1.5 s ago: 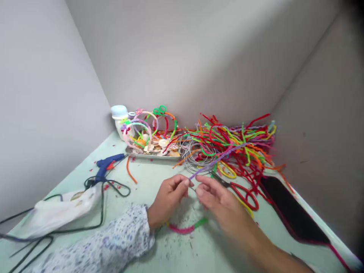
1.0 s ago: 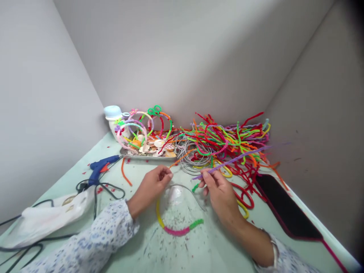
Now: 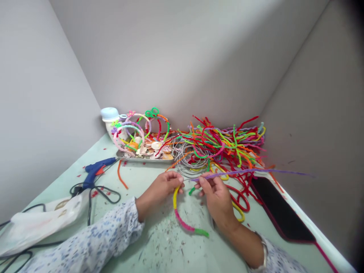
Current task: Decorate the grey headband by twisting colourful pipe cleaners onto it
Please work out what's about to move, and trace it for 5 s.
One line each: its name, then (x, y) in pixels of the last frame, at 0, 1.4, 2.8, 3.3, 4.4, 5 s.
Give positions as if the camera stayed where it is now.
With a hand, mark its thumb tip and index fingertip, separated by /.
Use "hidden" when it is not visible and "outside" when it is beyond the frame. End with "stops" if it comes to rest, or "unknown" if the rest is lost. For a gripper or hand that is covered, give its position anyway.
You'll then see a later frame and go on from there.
purple pipe cleaner: (250, 171) (260, 174) (267, 191) (262, 204) (270, 207) (272, 203)
left hand: (186, 180)/(183, 182) (185, 180)/(186, 176) (190, 182)/(191, 183) (189, 179)/(190, 180) (189, 181)/(190, 181) (188, 181)/(190, 183)
right hand: (202, 177)/(201, 177) (196, 180)/(196, 180) (196, 182)/(196, 181) (195, 185)/(195, 184) (196, 189)/(195, 187) (195, 190)/(192, 187)

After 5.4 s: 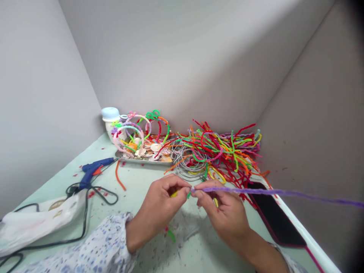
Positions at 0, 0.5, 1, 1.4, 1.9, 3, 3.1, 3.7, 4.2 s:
grey headband partly wrapped in green, pink and yellow: (187, 191) (194, 199) (198, 201) (199, 205) (201, 205) (194, 188) (195, 188) (195, 189) (196, 192)
purple pipe cleaner: (270, 192) (267, 159) (228, 155) (217, 163) (216, 163) (224, 162) (224, 161) (223, 166) (221, 167)
left hand: (189, 189)/(193, 193) (193, 197)/(196, 203) (193, 200)/(196, 204) (190, 207)/(197, 207) (191, 207)/(200, 206) (189, 185)/(193, 186) (191, 187)/(194, 188) stops
right hand: (197, 193)/(194, 192) (200, 186)/(197, 186) (196, 182)/(198, 192) (190, 191)/(193, 199) (190, 197)/(191, 203) (194, 196)/(192, 190) (195, 193)/(190, 193) (194, 198)/(193, 205) (195, 199)/(192, 208)

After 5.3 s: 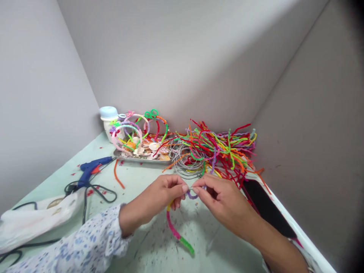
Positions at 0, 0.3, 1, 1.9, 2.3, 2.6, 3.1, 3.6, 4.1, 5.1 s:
grey headband partly wrapped in green, pink and yellow: (185, 190) (184, 192) (180, 187) (179, 184) (178, 175) (176, 175) (184, 187) (186, 185) stops
purple pipe cleaner: (214, 162) (215, 164) (214, 161) (214, 166) (193, 196) (266, 173) (249, 214) (243, 217) (245, 219) (235, 172)
left hand: (191, 187)/(187, 195) (189, 191)/(185, 197) (186, 182)/(182, 187) (185, 180)/(183, 185) (180, 173)/(176, 180) (182, 174)/(179, 181) (188, 181)/(186, 191) (190, 186)/(189, 190) (189, 185)/(186, 192) (190, 187)/(188, 194)
right hand: (198, 189)/(194, 194) (196, 188)/(191, 191) (193, 193)/(189, 189) (198, 194)/(194, 190) (197, 206)/(192, 208) (237, 169)/(221, 187) (194, 188)/(192, 185) (196, 188)/(190, 185) (196, 190)/(189, 187) (192, 183)/(191, 188)

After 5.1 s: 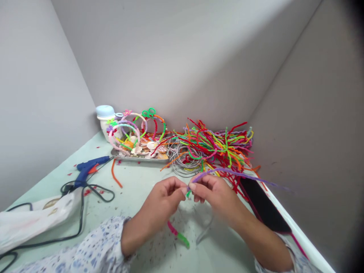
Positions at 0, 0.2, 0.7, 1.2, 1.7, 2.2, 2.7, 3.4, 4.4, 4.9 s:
grey headband partly wrapped in green, pink and yellow: (187, 188) (184, 189) (180, 190) (176, 193) (179, 191) stops
purple pipe cleaner: (233, 173) (228, 172) (210, 155) (183, 151) (182, 150) (185, 151) (180, 153) (178, 155) (173, 160) (172, 160)
left hand: (189, 188)/(188, 195) (187, 188)/(186, 191) (184, 187)/(181, 194) (178, 184)/(176, 193) (182, 188)/(179, 192) (180, 183)/(178, 192) (179, 185)/(176, 192) (179, 187)/(173, 192) (177, 190)/(172, 194) (178, 189)/(174, 195)
right hand: (191, 184)/(190, 189) (194, 180)/(195, 188) (190, 184)/(187, 186) (178, 202)/(174, 202) (181, 198)/(180, 202) (182, 197)/(178, 198) (180, 199)/(176, 201) (180, 199)/(177, 200) (180, 198)/(177, 197) (182, 197)/(180, 190)

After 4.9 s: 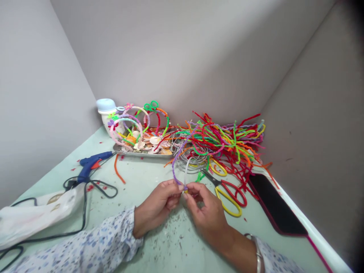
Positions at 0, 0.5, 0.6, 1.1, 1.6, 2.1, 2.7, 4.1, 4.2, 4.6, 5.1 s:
grey headband partly wrapped in green, pink and yellow: (185, 189) (186, 188) (186, 188) (186, 191) (186, 192) (185, 190) (183, 190) (183, 189) (183, 189) (192, 199) (198, 199)
purple pipe cleaner: (177, 155) (179, 155) (179, 156) (185, 153) (189, 154) (193, 156) (194, 156) (191, 158) (191, 158) (200, 159) (208, 166)
left hand: (184, 187)/(180, 193) (185, 188)/(181, 193) (186, 189)/(183, 194) (186, 191)/(183, 195) (186, 191)/(185, 193) (185, 187)/(183, 194) (183, 188)/(184, 190) (184, 186)/(182, 191) (184, 186)/(182, 191) (193, 200)/(192, 201) (196, 208)/(196, 212)
right hand: (188, 195)/(186, 188) (189, 196)/(188, 190) (190, 197)/(188, 191) (191, 198)/(189, 195) (192, 200)/(188, 197) (192, 196)/(187, 193) (190, 194)/(185, 190) (187, 194)/(185, 194) (188, 195)/(186, 193) (203, 176)/(196, 174) (206, 177)/(207, 175)

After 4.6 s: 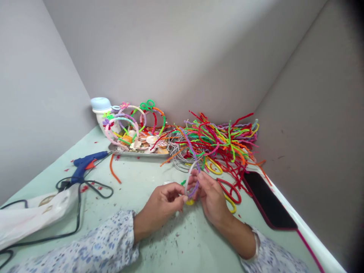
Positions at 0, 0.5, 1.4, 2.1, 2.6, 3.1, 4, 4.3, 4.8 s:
grey headband partly wrapped in green, pink and yellow: (188, 197) (193, 197) (182, 189) stops
purple pipe cleaner: (196, 158) (203, 165) (206, 158) (199, 157) (192, 153) (195, 155) (185, 153) (172, 151) (183, 154)
left hand: (189, 198)/(188, 199) (191, 206)/(191, 210) (184, 187)/(181, 188) (183, 187)/(182, 189) (180, 184)/(179, 185) stops
right hand: (198, 175)/(191, 173) (202, 175)/(202, 173) (188, 187)/(187, 189) (184, 193)/(187, 189) (183, 193)/(183, 194) (184, 192)/(184, 194) (183, 193)/(184, 196) (182, 194)/(182, 196) (184, 194)/(180, 195)

